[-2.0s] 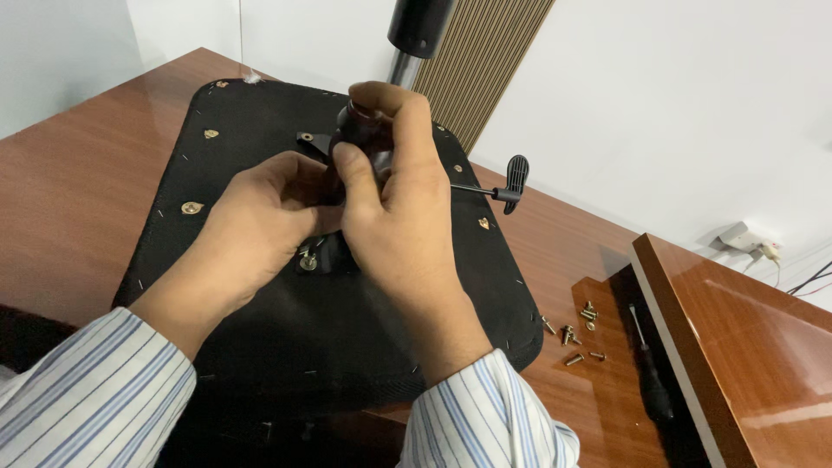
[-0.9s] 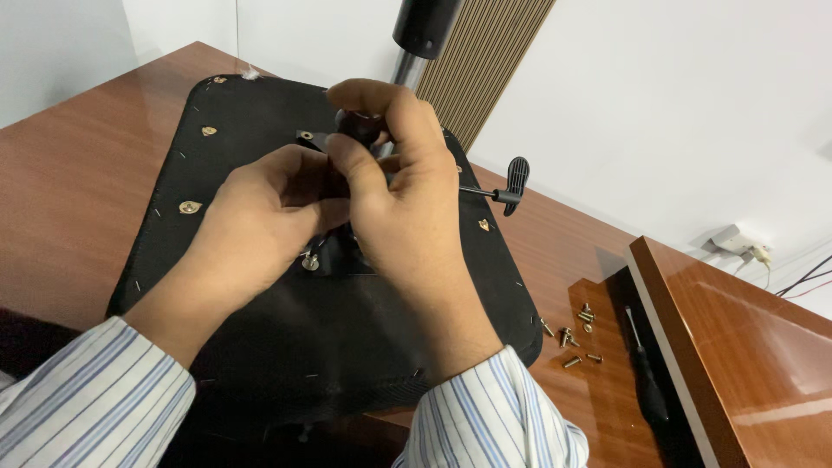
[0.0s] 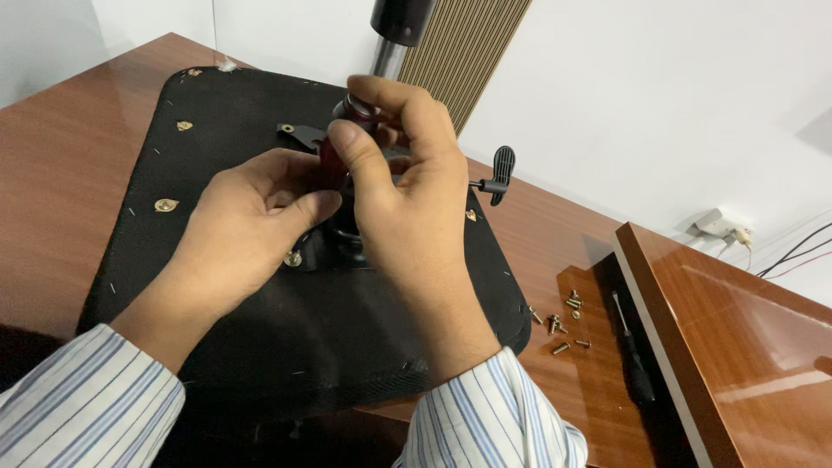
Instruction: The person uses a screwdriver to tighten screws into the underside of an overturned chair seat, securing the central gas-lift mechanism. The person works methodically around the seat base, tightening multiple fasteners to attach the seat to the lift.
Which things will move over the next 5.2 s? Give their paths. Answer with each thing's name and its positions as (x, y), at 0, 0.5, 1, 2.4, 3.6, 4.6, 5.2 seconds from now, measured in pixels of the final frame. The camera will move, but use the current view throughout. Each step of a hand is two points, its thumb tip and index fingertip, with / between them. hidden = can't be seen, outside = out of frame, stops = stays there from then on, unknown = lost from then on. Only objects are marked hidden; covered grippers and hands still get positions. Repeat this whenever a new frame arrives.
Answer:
red and black screwdriver: (331, 165) (320, 162) (321, 163) (321, 170) (316, 168) (300, 161) (303, 164)
left hand: (332, 198)/(331, 177) (331, 196)/(324, 169) (323, 191)/(320, 170) (333, 193)/(335, 170) (324, 202)/(312, 180) (314, 195)/(319, 175) (321, 202)/(305, 184)
right hand: (333, 127)/(349, 85) (325, 126)/(321, 75) (337, 125)/(345, 92) (322, 129)/(335, 90) (298, 153)/(325, 85) (287, 157)/(311, 69) (273, 156)/(307, 67)

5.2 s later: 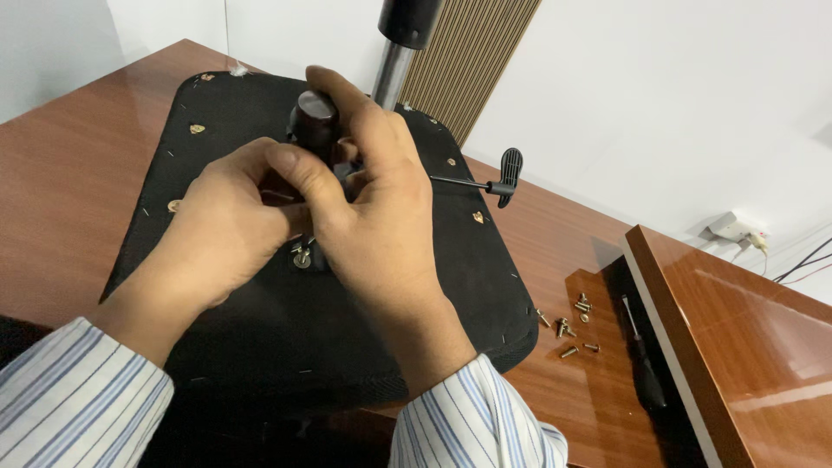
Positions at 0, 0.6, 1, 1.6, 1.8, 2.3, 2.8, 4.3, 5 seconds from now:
left hand: (327, 202)/(312, 184) (323, 197)/(323, 174) (314, 197)/(324, 175) (317, 198)/(304, 173) (319, 192)/(319, 173) (316, 201)/(311, 181) (324, 192)/(305, 170) (315, 183)/(320, 161) (311, 192)/(315, 164)
right hand: (282, 156)/(315, 68) (305, 137)/(330, 39) (293, 139)/(316, 42) (287, 150)/(330, 68) (302, 138)/(328, 59) (286, 147)/(312, 72) (283, 135)/(315, 82) (304, 124)/(324, 60) (305, 131)/(322, 80)

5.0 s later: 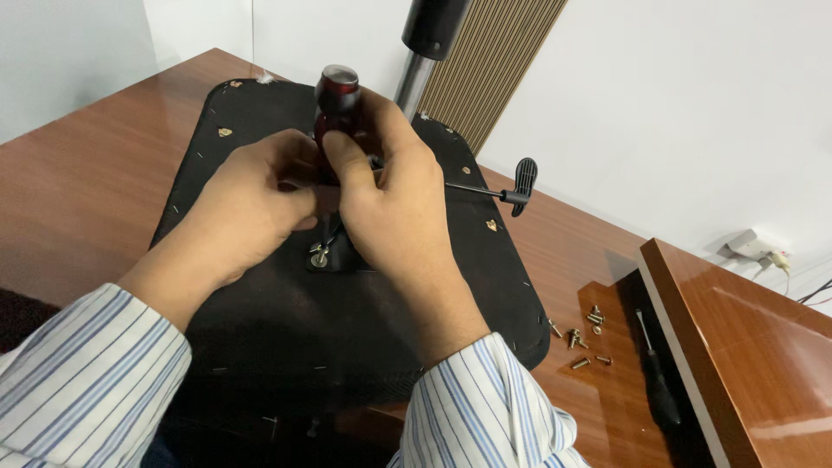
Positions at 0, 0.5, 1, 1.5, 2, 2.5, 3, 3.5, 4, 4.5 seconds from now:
red and black screwdriver: (330, 156) (336, 154) (340, 161) (288, 162) (214, 158) (209, 166) (270, 240) (288, 273) (289, 265) (289, 265)
metal screw with washer: (317, 256) (317, 257) (316, 254) (313, 255) (320, 241) (347, 249) (370, 263) (417, 252) (419, 242) (410, 250)
left hand: (332, 193)/(336, 166) (351, 204)/(341, 173) (356, 200)/(348, 171) (322, 192)/(316, 173) (261, 171)/(251, 167) (260, 180)/(249, 178) (297, 234)/(280, 257) (313, 252)/(282, 230) (388, 264)/(397, 253) (391, 254)/(396, 252)
right hand: (329, 134)/(347, 86) (326, 133)/(349, 90) (321, 142)/(341, 87) (363, 161)/(354, 143) (306, 260)/(321, 220) (348, 255)/(350, 245) (379, 271)/(373, 259) (410, 259)/(412, 249) (409, 245)/(418, 232) (404, 250)/(413, 249)

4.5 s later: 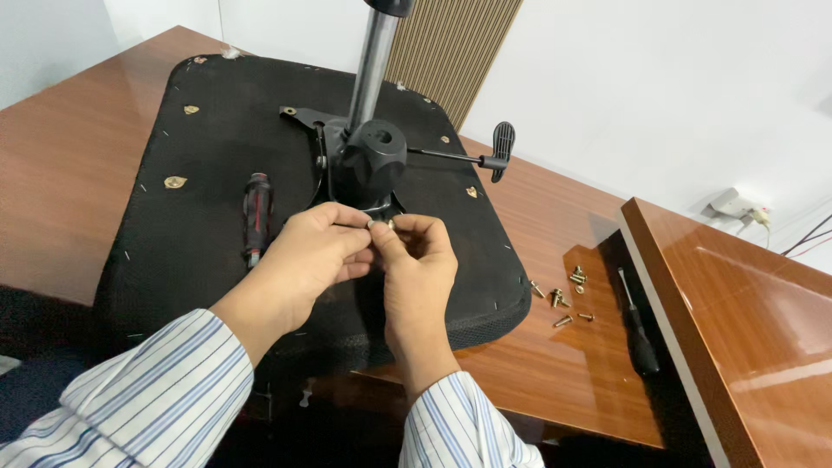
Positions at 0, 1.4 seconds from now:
metal screw with washer: (387, 225) (524, 293)
left hand: (367, 229)/(372, 227) (466, 267)/(471, 260)
right hand: (379, 224)/(390, 223) (572, 310)/(575, 301)

